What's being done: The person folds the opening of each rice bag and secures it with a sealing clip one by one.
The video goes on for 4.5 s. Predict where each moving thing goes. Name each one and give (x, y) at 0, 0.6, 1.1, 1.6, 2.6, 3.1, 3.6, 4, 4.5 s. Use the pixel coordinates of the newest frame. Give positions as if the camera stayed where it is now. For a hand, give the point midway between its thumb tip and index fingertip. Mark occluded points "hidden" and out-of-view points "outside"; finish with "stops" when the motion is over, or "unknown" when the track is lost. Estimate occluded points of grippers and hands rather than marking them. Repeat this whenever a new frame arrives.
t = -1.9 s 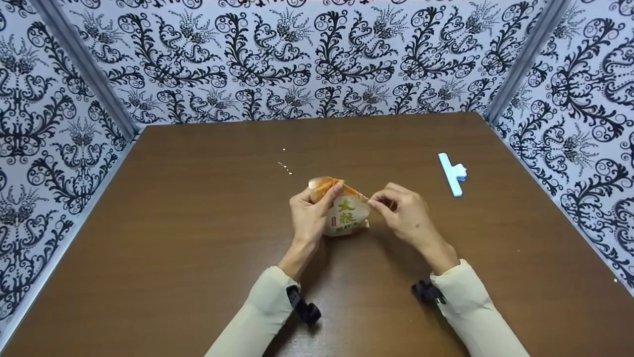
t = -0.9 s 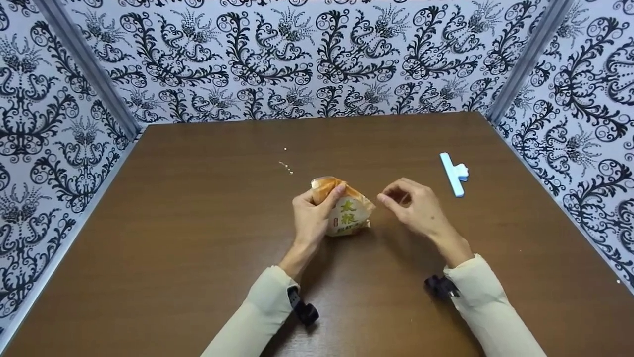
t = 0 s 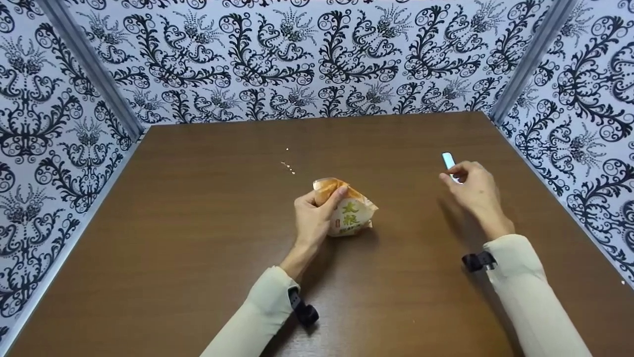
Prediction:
light blue sealing clip: (452, 168) (452, 168) (452, 168) (457, 174) (454, 174) (454, 178) (451, 181) (447, 181) (442, 166)
right hand: (447, 177) (470, 173) (474, 176) (471, 178) (466, 174) (468, 181) (458, 184) (455, 185) (449, 173)

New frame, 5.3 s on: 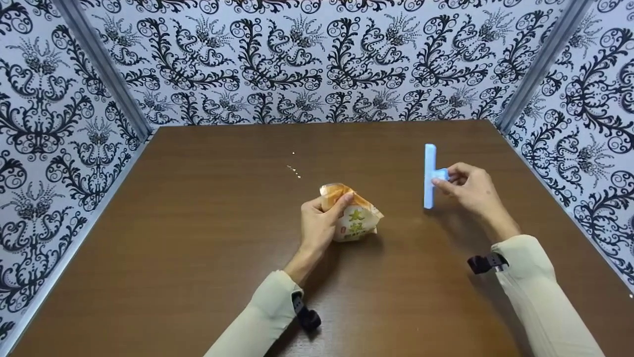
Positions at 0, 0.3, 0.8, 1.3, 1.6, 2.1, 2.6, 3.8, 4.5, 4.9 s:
light blue sealing clip: (431, 177) (424, 179) (415, 196) (415, 212) (413, 213) (408, 226) (405, 232) (401, 231) stops
right hand: (440, 182) (435, 184) (426, 199) (427, 214) (426, 217) (420, 229) (416, 236) (411, 233) stops

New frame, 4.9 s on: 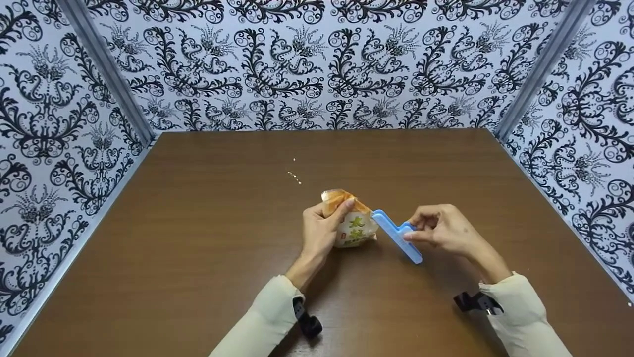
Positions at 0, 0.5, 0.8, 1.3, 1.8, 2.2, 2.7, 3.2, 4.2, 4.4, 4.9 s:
light blue sealing clip: (398, 236) (398, 235) (397, 235) (396, 233) (396, 232) (396, 232) (394, 231) (392, 229) (389, 227) stops
right hand: (407, 237) (407, 236) (406, 236) (404, 235) (403, 232) (404, 231) (403, 231) (401, 230) (397, 227) stops

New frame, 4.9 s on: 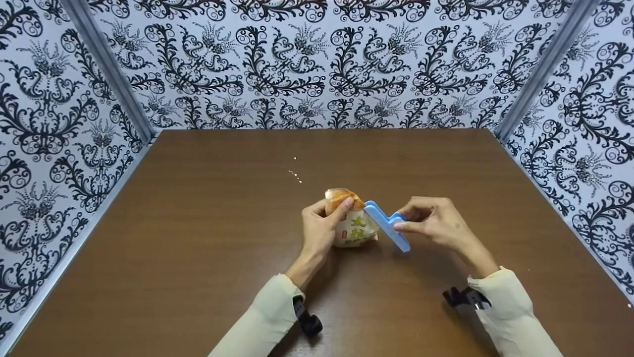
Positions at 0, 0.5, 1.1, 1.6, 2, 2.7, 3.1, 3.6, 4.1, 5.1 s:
light blue sealing clip: (388, 225) (387, 224) (385, 222) (384, 220) (383, 220) (380, 219) (379, 219) (379, 217) (377, 217) (374, 213)
right hand: (397, 226) (397, 225) (394, 222) (393, 221) (392, 221) (390, 219) (389, 219) (387, 217) (387, 216) (384, 213)

